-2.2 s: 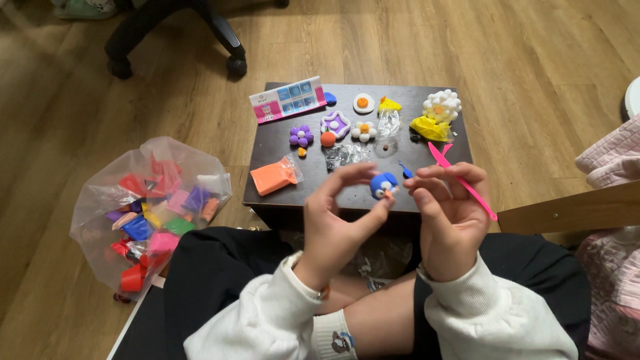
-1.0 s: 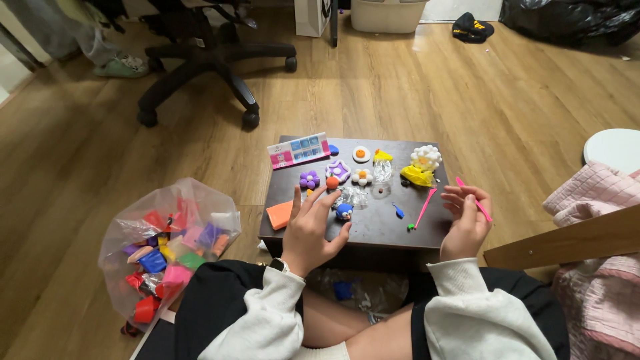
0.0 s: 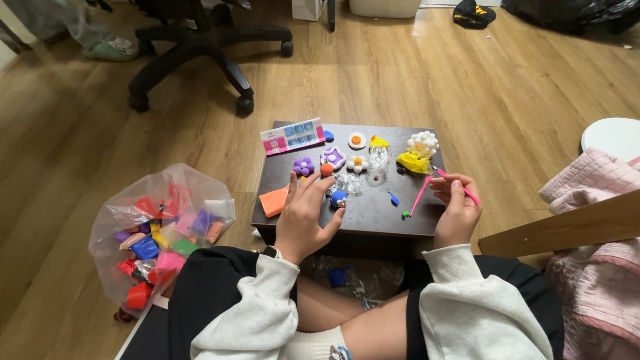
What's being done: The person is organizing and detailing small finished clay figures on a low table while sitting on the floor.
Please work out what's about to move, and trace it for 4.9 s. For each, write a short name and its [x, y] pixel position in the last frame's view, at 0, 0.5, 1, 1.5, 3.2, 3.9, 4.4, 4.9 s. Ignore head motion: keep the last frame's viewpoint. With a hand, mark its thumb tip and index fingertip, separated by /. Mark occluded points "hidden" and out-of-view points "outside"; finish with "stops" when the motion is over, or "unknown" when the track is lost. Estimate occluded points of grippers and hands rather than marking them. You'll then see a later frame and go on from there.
pink plastic clay knife: [460, 187] [461, 187] [464, 187] [475, 189] [470, 188] [470, 189] [473, 191] [475, 192]
right hand: [459, 181]/[448, 179] [459, 182]/[449, 179] [463, 182]/[453, 177] [470, 182]/[465, 177] stops

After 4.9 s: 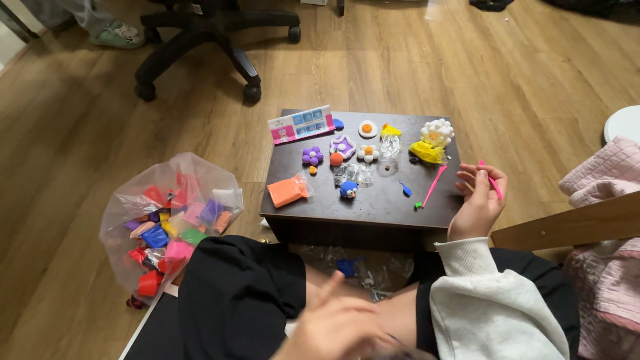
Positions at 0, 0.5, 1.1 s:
dark-framed eyeglasses: [385, 351] [314, 328] [297, 320]
left hand: [364, 329]/[370, 324] [289, 301]/[305, 287] [349, 327]/[359, 295]

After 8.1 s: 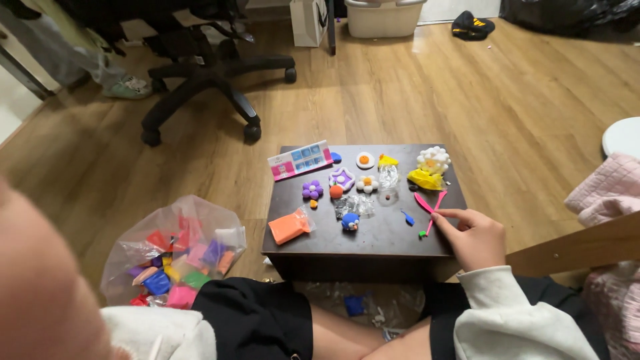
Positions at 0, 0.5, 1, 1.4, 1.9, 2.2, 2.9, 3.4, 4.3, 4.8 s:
orange clay packet: [290, 227] [290, 227] [290, 227] [294, 228] [334, 262] [345, 271] [346, 268] [352, 273] [357, 275] [370, 282]
right hand: [437, 218]/[443, 213] [439, 220]/[442, 211] [442, 218]/[444, 211] [452, 220]/[451, 214] [373, 287]/[361, 257] [380, 291]/[362, 268] [378, 272]/[375, 268] [382, 282]/[379, 273] [395, 281]/[394, 269] [382, 284]/[374, 286]

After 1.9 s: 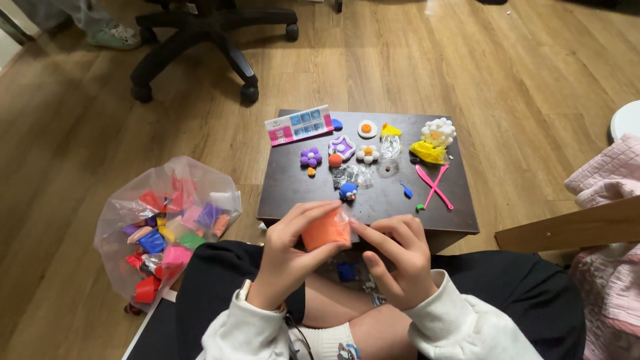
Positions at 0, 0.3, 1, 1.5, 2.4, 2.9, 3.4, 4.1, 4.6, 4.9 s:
orange clay packet: [326, 230] [337, 239] [339, 236] [345, 241] [349, 243] [362, 250] [357, 244] [366, 251] [367, 245] [360, 241]
left hand: [343, 250]/[339, 208] [354, 256]/[350, 214] [357, 247]/[342, 207] [365, 257]/[361, 212] [371, 266]/[364, 214] [379, 264]/[372, 212] [372, 264]/[359, 223] [382, 267]/[377, 219] [380, 260]/[375, 212] [374, 254]/[366, 211]
right hand: [365, 256]/[354, 225] [371, 260]/[354, 237] [371, 241]/[367, 237] [374, 251]/[372, 242] [387, 250]/[387, 239] [373, 253]/[366, 255] [389, 236]/[378, 235] [377, 254]/[369, 253] [395, 228]/[385, 226] [386, 252]/[384, 242]

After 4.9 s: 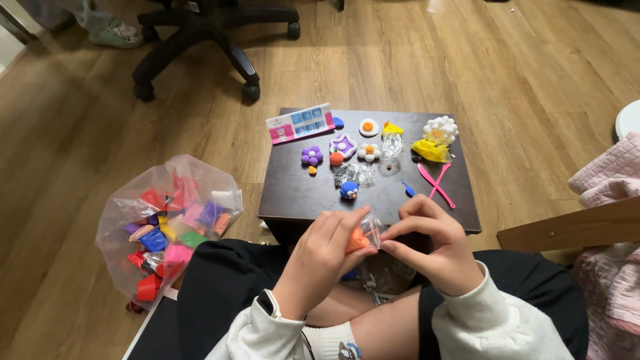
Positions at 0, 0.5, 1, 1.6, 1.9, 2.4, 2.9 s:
orange clay packet: [361, 237] [373, 247] [355, 232] [370, 245] [359, 226] [375, 259] hidden
left hand: [374, 250]/[366, 207] [395, 262]/[382, 214] [369, 243]/[360, 203] [385, 256]/[379, 211] [372, 234]/[358, 195] [356, 228]/[365, 219] [289, 207]/[303, 205]
right hand: [387, 248]/[385, 238] [376, 249]/[380, 237] [388, 227]/[383, 223] [375, 247]/[364, 247] [392, 221]/[381, 218] [379, 233]/[375, 228] [390, 273]/[393, 273]

